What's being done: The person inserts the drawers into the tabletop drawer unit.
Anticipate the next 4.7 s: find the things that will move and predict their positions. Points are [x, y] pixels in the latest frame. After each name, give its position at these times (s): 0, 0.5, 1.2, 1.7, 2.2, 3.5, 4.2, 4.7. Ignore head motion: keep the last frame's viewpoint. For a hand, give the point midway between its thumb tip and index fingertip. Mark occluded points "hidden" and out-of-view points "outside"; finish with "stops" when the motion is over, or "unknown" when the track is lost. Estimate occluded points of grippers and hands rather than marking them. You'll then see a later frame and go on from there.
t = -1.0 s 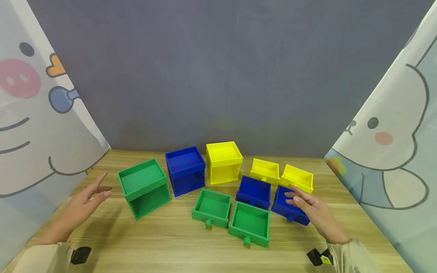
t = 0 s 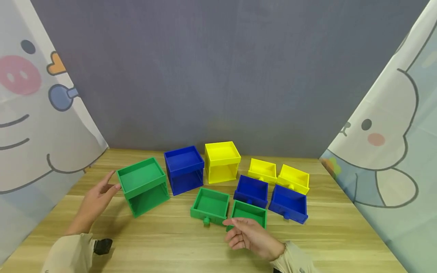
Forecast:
green drawer with knob: [210, 206] [210, 206] [211, 204] [209, 205] [198, 209] [169, 213] [164, 211] [161, 211]
right hand: [224, 227] [206, 235] [201, 225] [203, 224] [196, 230] [172, 236] [165, 233] [161, 231]

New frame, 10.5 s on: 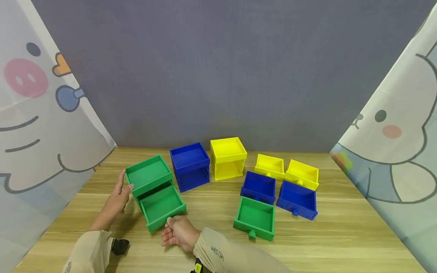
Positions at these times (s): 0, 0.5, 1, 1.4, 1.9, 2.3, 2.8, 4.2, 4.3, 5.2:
right hand: [161, 228] [160, 230] [163, 231] [160, 231] [163, 223] [162, 224] [163, 223] [159, 224] [158, 224] [157, 220]

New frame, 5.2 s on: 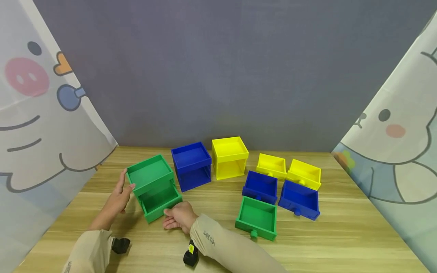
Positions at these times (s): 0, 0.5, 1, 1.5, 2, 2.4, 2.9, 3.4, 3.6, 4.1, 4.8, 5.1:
right hand: [158, 219] [157, 214] [156, 211] [155, 209] [156, 208] [162, 210] [171, 230] [198, 241] [214, 242] [251, 253] [260, 249] [256, 244]

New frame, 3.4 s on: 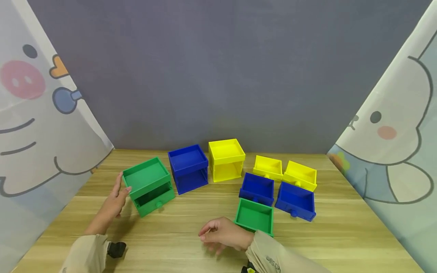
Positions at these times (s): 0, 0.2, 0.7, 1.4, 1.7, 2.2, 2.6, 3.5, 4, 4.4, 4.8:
green drawer with knob: [254, 218] [254, 218] [254, 218] [254, 218] [254, 216] [254, 216] [255, 215] [244, 215] [234, 205] [223, 205] [210, 205]
right hand: [196, 243] [211, 244] [248, 254] [257, 251] [254, 246] [249, 241] [250, 240] [243, 240] [233, 228] [223, 229] [212, 229]

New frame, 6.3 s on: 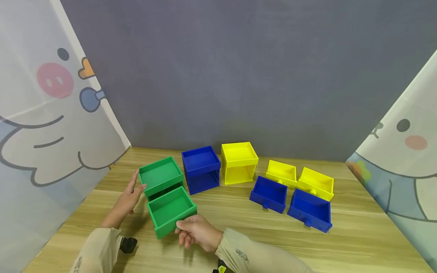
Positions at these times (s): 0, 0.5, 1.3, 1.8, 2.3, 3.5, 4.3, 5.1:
green drawer with knob: [171, 212] [171, 208] [170, 205] [171, 204] [173, 203] [170, 202] stops
right hand: [171, 237] [169, 233] [167, 229] [169, 229] [170, 227] [168, 224] [172, 215] [169, 212]

